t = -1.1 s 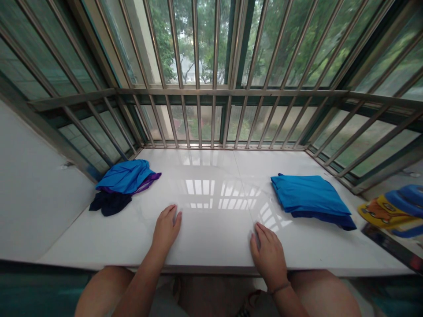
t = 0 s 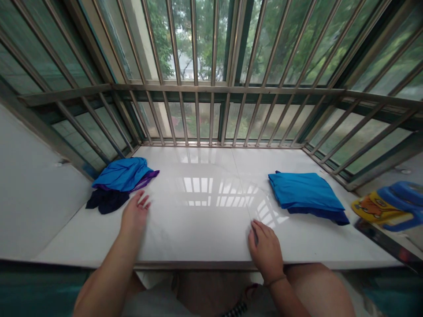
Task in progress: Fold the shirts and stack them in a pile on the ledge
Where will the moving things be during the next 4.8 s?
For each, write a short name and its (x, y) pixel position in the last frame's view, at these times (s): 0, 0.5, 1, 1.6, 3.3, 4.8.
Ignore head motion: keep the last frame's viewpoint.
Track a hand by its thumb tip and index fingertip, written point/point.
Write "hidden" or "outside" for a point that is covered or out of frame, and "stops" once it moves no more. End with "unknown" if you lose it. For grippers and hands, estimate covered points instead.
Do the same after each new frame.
blue T-shirt with white print: (122, 173) (124, 171) (133, 179) (135, 177) (191, 237) (212, 255)
left hand: (141, 196)/(143, 193) (130, 180)/(131, 177) (191, 206)/(191, 197) (170, 195)/(168, 196) (192, 254)/(203, 242) (204, 289)/(200, 257)
right hand: (251, 231)/(251, 223) (252, 232)/(250, 224) (251, 231)/(250, 223) (252, 231)/(250, 224) (221, 259)/(213, 244) (211, 283)/(213, 240)

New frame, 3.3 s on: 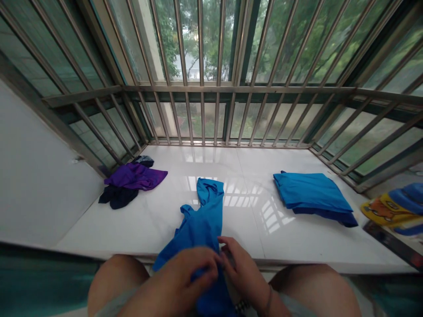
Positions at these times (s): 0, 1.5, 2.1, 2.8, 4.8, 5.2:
blue T-shirt with white print: (198, 231) (219, 246) (226, 251) (219, 244) (222, 246) (219, 224)
left hand: (198, 248)/(208, 238) (210, 279)/(206, 251) (207, 261)/(207, 243) (227, 269)/(219, 235) (128, 217)/(133, 219) (190, 175)/(192, 169)
right hand: (225, 254)/(218, 239) (216, 275)/(218, 236) (252, 231)/(248, 238) (231, 245)/(227, 249) (322, 228)/(320, 221) (247, 177)/(249, 166)

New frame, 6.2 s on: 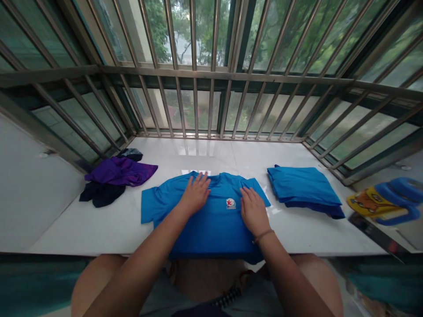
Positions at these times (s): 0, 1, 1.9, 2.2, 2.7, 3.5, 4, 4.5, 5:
blue T-shirt with white print: (211, 216) (212, 216) (207, 217) (209, 216) (205, 216) (208, 214) (203, 218) (207, 218) (211, 216)
left hand: (209, 190)/(211, 180) (224, 180)/(221, 172) (228, 181)/(229, 178) (238, 179)/(235, 180) (245, 181)/(241, 184) (181, 197)/(182, 193) (159, 195)/(158, 199) (163, 228)/(168, 217) (162, 222)/(166, 218)
right hand: (243, 199)/(239, 189) (266, 190)/(268, 191) (254, 219)/(251, 211) (252, 217)/(252, 216) (256, 218)/(253, 213) (250, 218)/(250, 216) (251, 219)/(251, 215) (201, 214)/(200, 209) (176, 181)/(178, 180)

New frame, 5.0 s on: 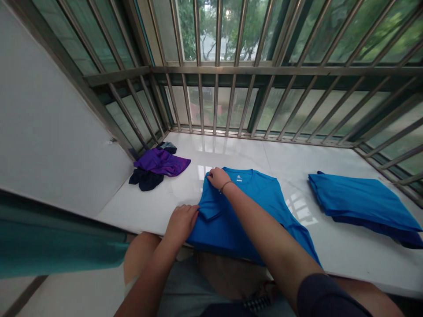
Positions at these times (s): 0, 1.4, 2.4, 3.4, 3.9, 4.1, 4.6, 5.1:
blue T-shirt with white print: (243, 216) (238, 214) (241, 226) (237, 209) (238, 221) (238, 222) (237, 223) (238, 218)
left hand: (196, 213)/(199, 209) (208, 174)/(205, 174) (204, 200)/(204, 194) (208, 161)/(205, 159) (191, 216)/(193, 216) (190, 213)/(193, 212) (191, 209)/(198, 206) (195, 188)/(200, 186)
right hand: (208, 176)/(210, 176) (273, 180)/(273, 180) (280, 209)/(278, 201) (284, 169)/(282, 167) (291, 236)/(283, 235) (294, 235)/(286, 231) (290, 232)/(283, 230) (297, 200)/(290, 197)

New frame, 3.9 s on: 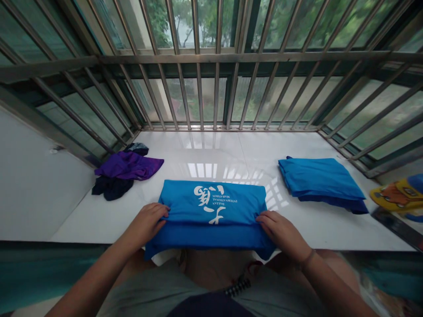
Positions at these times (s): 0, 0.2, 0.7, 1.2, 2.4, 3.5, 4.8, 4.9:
blue T-shirt with white print: (212, 216) (211, 217) (211, 218) (210, 214) (216, 216) (218, 216) (216, 220) (215, 207)
left hand: (164, 219)/(167, 218) (163, 216)/(166, 215) (163, 212)/(172, 207) (165, 189)/(171, 186) (174, 207)/(173, 199) (172, 225)/(174, 219) (149, 227)/(157, 230) (156, 211)/(163, 213)
right hand: (261, 222)/(255, 221) (263, 220)/(257, 217) (259, 218)/(254, 217) (263, 187)/(258, 185) (262, 213)/(259, 208) (269, 227)/(267, 221) (287, 226)/(282, 217) (278, 209)/(277, 201)

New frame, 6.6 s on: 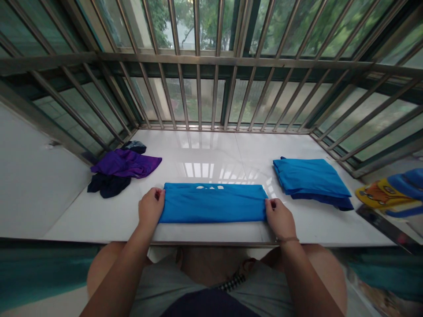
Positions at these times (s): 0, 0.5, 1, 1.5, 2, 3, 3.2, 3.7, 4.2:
blue T-shirt with white print: (213, 203) (214, 203) (212, 203) (213, 203) (214, 204) (213, 204) (214, 204) (228, 205) (212, 205)
left hand: (163, 190)/(161, 194) (172, 192)/(173, 186) (161, 189)/(161, 185) (165, 191)/(165, 190) (166, 191)/(165, 191) (162, 187)/(160, 187) (159, 189)/(162, 191) (166, 190)/(170, 192) (184, 202)/(188, 197)
right hand: (266, 199)/(267, 206) (261, 197)/(267, 196) (261, 194)/(265, 197) (267, 202)/(268, 207) (268, 196)/(268, 198) (265, 198)/(270, 200) (261, 207)/(274, 213) (275, 201)/(279, 203) (226, 189)/(226, 187)

